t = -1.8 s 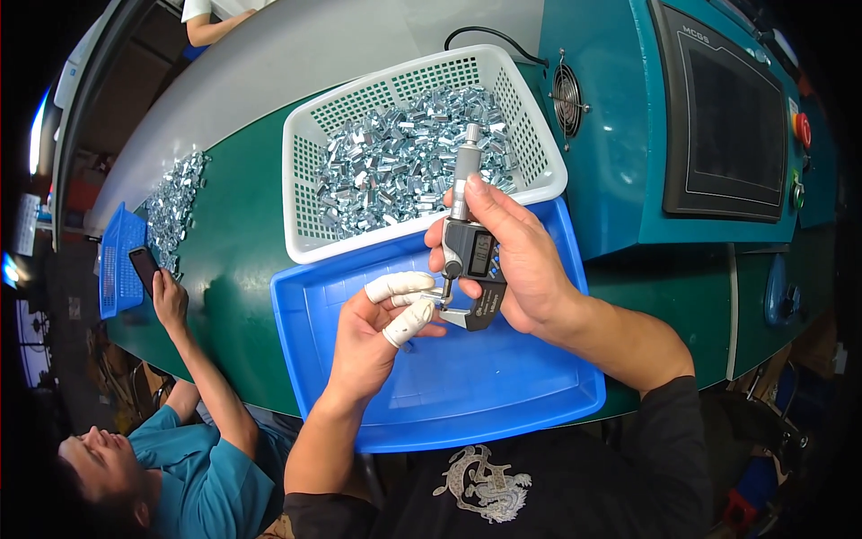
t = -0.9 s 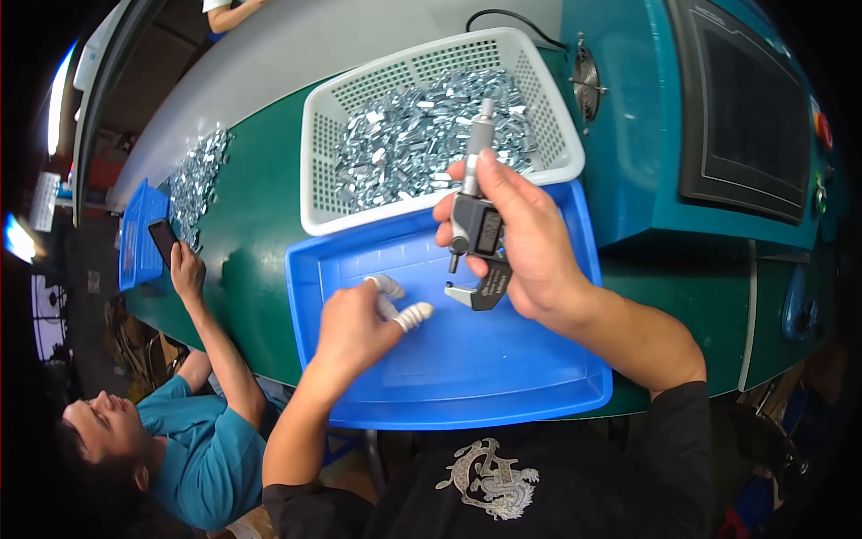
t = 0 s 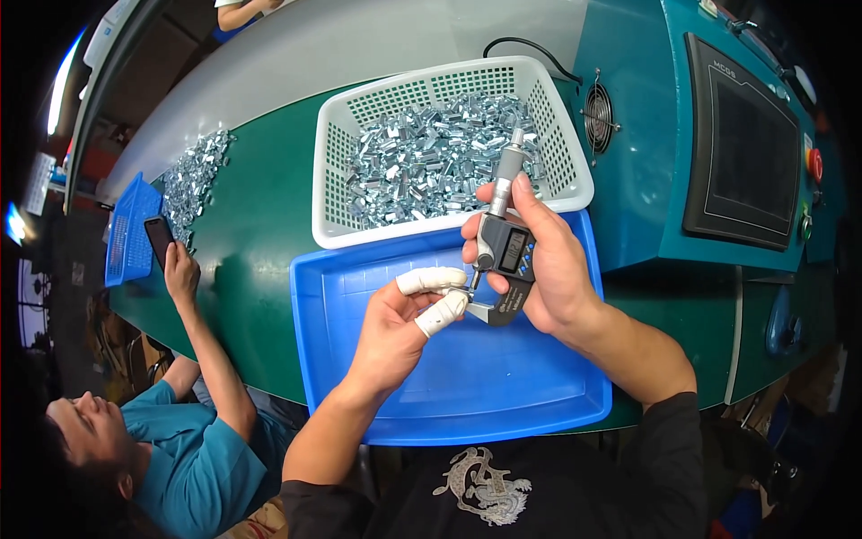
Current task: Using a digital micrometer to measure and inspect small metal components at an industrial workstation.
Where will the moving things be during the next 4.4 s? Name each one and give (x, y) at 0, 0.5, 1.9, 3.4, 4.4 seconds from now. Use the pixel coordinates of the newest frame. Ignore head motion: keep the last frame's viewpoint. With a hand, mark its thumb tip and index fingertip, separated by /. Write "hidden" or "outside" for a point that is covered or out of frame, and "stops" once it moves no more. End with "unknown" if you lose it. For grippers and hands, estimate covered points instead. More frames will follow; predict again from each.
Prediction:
gray digital micrometer: (501, 243) (500, 249) (526, 238) (475, 255) (469, 259)
left hand: (458, 299)/(462, 272) (458, 308)/(461, 283) (443, 288)/(441, 265) (420, 319)/(419, 297) (416, 324)/(416, 300)
right hand: (529, 175)/(480, 194) (523, 183)/(483, 201) (538, 178)/(508, 198) (486, 186)/(472, 212) (484, 187)/(463, 223)

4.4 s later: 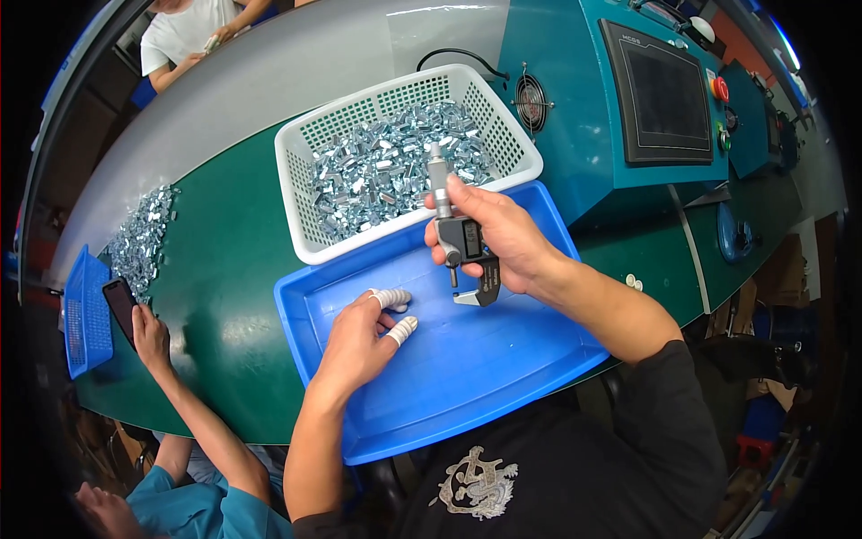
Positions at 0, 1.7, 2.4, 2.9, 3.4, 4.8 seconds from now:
gray digital micrometer: (458, 239) (463, 240) (460, 255) (458, 257) (467, 242) (470, 237)
right hand: (459, 170)/(442, 209) (462, 174)/(443, 208) (451, 191)/(432, 223) (446, 195)/(427, 228) (466, 174)/(444, 206) (468, 172)/(443, 200)

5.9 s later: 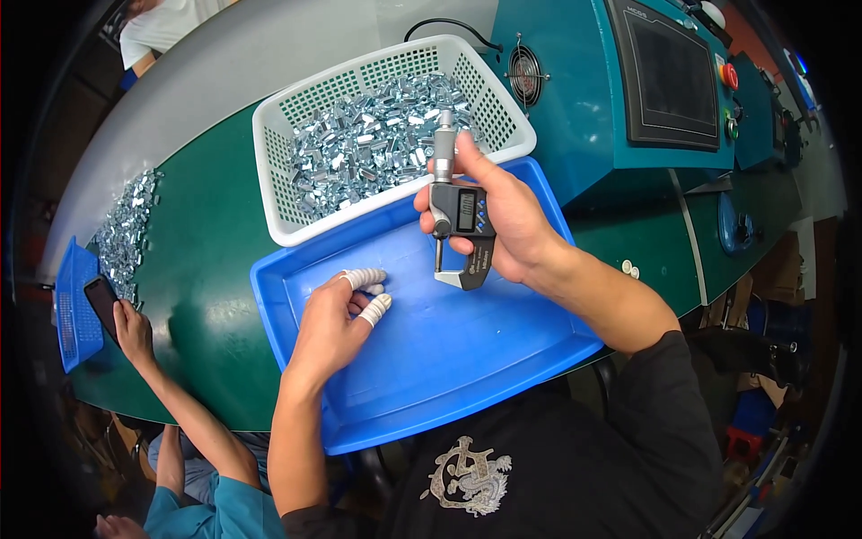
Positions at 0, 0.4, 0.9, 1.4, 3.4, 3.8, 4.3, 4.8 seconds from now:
left hand: (383, 301)/(380, 279) (481, 331)/(483, 280) (483, 309)/(491, 257) (474, 320)/(484, 263) (490, 309)/(493, 275) (487, 311)/(487, 274) (484, 307)/(494, 274) (484, 313)/(486, 270)
right hand: (468, 133)/(431, 170) (486, 128)/(418, 159) (483, 134)/(422, 155) (487, 135)/(426, 153) (498, 133)/(438, 164) (495, 136)/(440, 162) (498, 133)/(435, 163) (485, 142)/(434, 166)

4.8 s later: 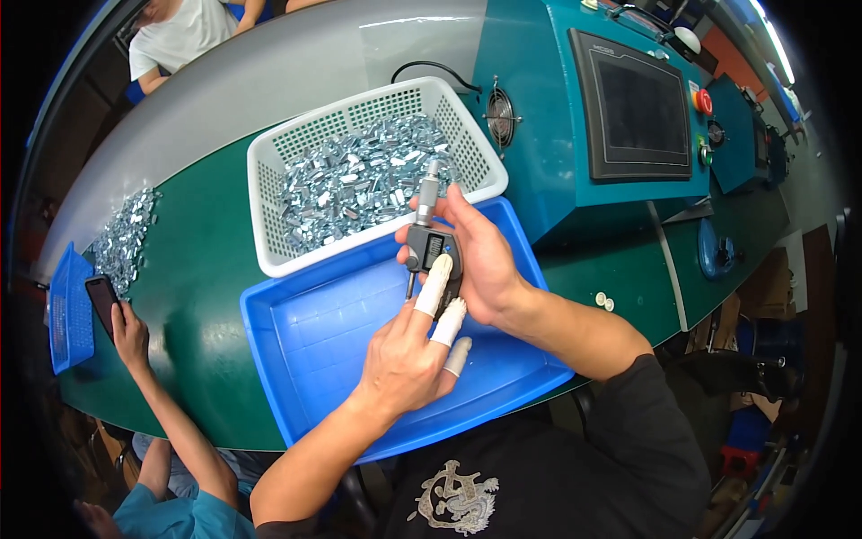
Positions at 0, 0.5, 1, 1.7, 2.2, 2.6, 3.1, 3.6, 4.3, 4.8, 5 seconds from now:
gray digital micrometer: (428, 247) (439, 242) (451, 240) (427, 245) (439, 256) (428, 266) (388, 258) (387, 261) (397, 263) (408, 260) (408, 259)
right hand: (460, 183)/(414, 205) (465, 179)/(419, 201) (471, 181)/(433, 199) (447, 195)/(413, 211) (447, 203)/(416, 218) (423, 198)/(403, 220) (373, 191)/(363, 203) (421, 174)/(365, 183) (440, 186)/(375, 193) (404, 190)/(383, 217) (416, 184)/(376, 210)

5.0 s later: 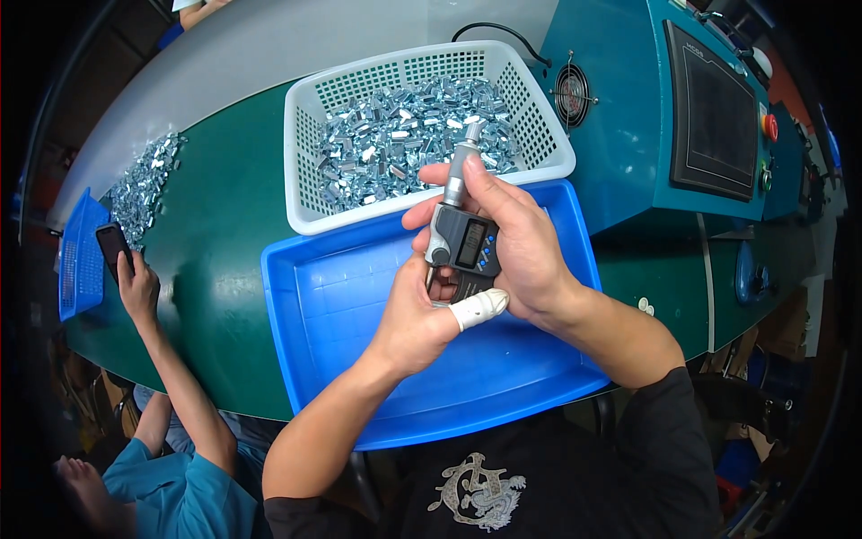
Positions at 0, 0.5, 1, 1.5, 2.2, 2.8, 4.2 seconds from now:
gray digital micrometer: (459, 236) (460, 237) (452, 242) (453, 252) (449, 245) (420, 244) (426, 248)
left hand: (505, 304)/(486, 255) (496, 297)/(487, 262) (477, 269)/(479, 274) (476, 274)/(482, 283) (488, 302)/(476, 278) (470, 302)/(441, 264) (475, 307)/(451, 269)
right hand: (482, 152)/(427, 175) (476, 153)/(441, 181) (507, 148)/(432, 166) (514, 160)/(430, 174) (507, 146)/(426, 166) (450, 263)/(406, 158) (443, 297)/(414, 157)

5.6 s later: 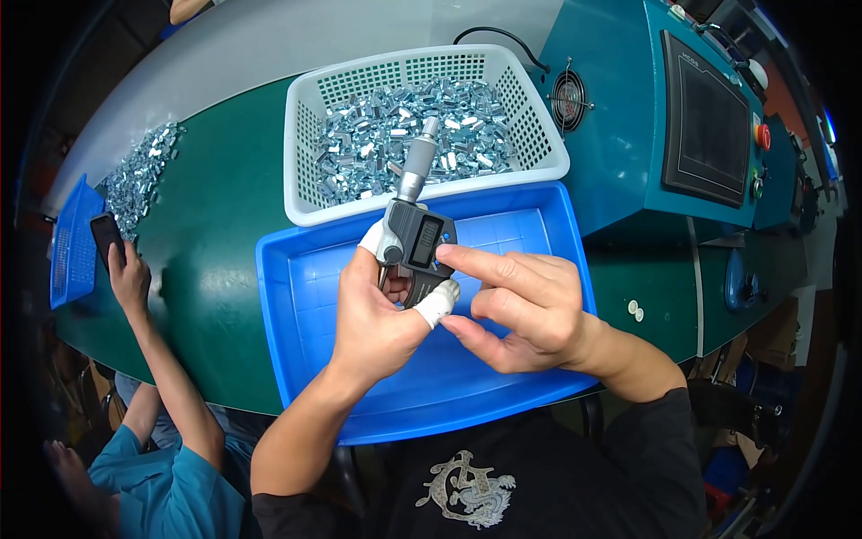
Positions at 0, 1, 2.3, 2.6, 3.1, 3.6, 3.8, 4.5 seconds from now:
gray digital micrometer: (415, 233) (413, 232) (443, 253) (445, 251) (451, 255) (421, 224) (435, 225) (477, 215)
left hand: (453, 288)/(429, 229) (462, 292)/(428, 234) (478, 305)/(463, 265) (479, 307)/(456, 247) (481, 311)/(452, 223) (476, 297)/(419, 199) (483, 317)/(428, 198) (466, 253)/(426, 192)
right hand: (458, 317)/(500, 314) (504, 248)/(511, 232) (475, 172)/(436, 179) (477, 169)/(446, 179) (470, 170)/(474, 199) (445, 207)/(409, 216) (424, 243)/(413, 212) (474, 258)/(462, 191)

